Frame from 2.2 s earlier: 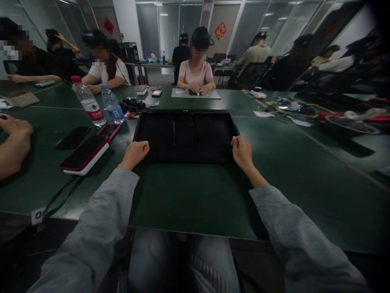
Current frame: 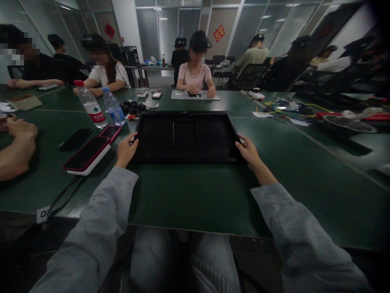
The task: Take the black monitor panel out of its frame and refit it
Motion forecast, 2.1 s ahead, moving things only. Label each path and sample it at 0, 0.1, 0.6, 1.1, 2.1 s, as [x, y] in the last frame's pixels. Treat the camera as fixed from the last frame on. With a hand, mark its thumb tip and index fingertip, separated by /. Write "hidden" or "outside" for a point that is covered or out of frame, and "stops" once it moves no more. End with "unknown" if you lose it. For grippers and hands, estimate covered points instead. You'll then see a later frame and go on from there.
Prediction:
left hand: [137, 140]/[136, 133] [137, 141]/[135, 134] [133, 139]/[131, 137] [130, 140]/[131, 145] [132, 137]/[133, 147]

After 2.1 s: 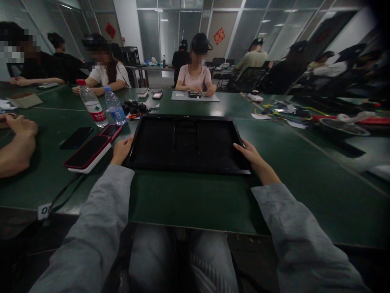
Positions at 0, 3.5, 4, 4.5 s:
black monitor bezel frame: [186, 142] [307, 136] [251, 112] [199, 122]
black monitor panel: [186, 143] [303, 136] stops
left hand: [133, 136]/[133, 146] [137, 141]/[135, 151] [135, 140]/[137, 147] [145, 137]/[140, 132]
right hand: [232, 144]/[233, 139] [316, 159]/[372, 159] [268, 133]/[291, 117] [259, 132]/[274, 119]

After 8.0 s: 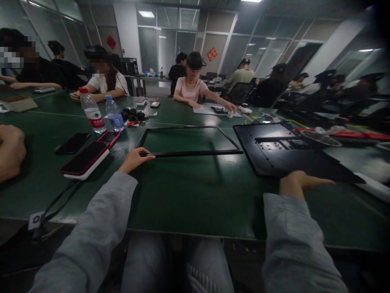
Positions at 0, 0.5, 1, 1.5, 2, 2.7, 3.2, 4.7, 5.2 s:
black monitor bezel frame: [185, 141] [190, 125] [192, 123] [193, 131] [192, 141] [193, 144] stops
black monitor panel: hidden hidden [210, 143] [193, 146] stops
left hand: [154, 157]/[149, 156] [153, 151]/[147, 150] [153, 149]/[145, 148] [154, 153]/[148, 151] [159, 158]/[152, 154] [161, 166]/[155, 162] [162, 162]/[155, 161] unknown

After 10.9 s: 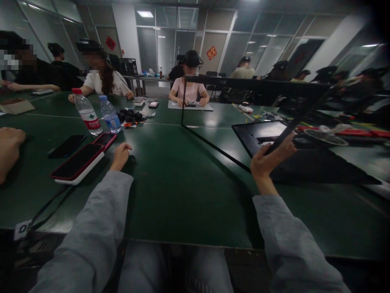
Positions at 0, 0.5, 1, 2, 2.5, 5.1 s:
black monitor bezel frame: [239, 120] [192, 131] [185, 145] [185, 149] [185, 150] [181, 104]
left hand: [129, 150]/[130, 148] [142, 140]/[140, 142] [140, 150]/[140, 150] [143, 152]/[139, 150] [142, 152]/[137, 146] [150, 144]/[144, 146]
right hand: [267, 147]/[288, 134] [241, 147]/[255, 136] [232, 155]/[232, 151] [231, 157]/[233, 155] [231, 158]/[233, 152] unknown

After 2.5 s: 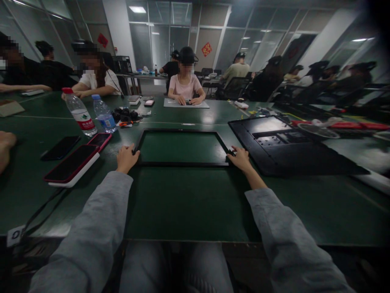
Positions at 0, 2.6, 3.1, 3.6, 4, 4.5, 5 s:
black monitor bezel frame: [182, 147] [176, 101] [180, 100] [194, 128] [192, 136] [192, 139] [190, 141]
black monitor panel: [286, 144] hidden [215, 137] [191, 142] stops
left hand: [139, 151]/[134, 146] [145, 142]/[140, 145] [145, 143]/[139, 144] [154, 154]/[147, 150] [157, 157]/[150, 152] [157, 158]/[153, 153] [158, 159]/[153, 155]

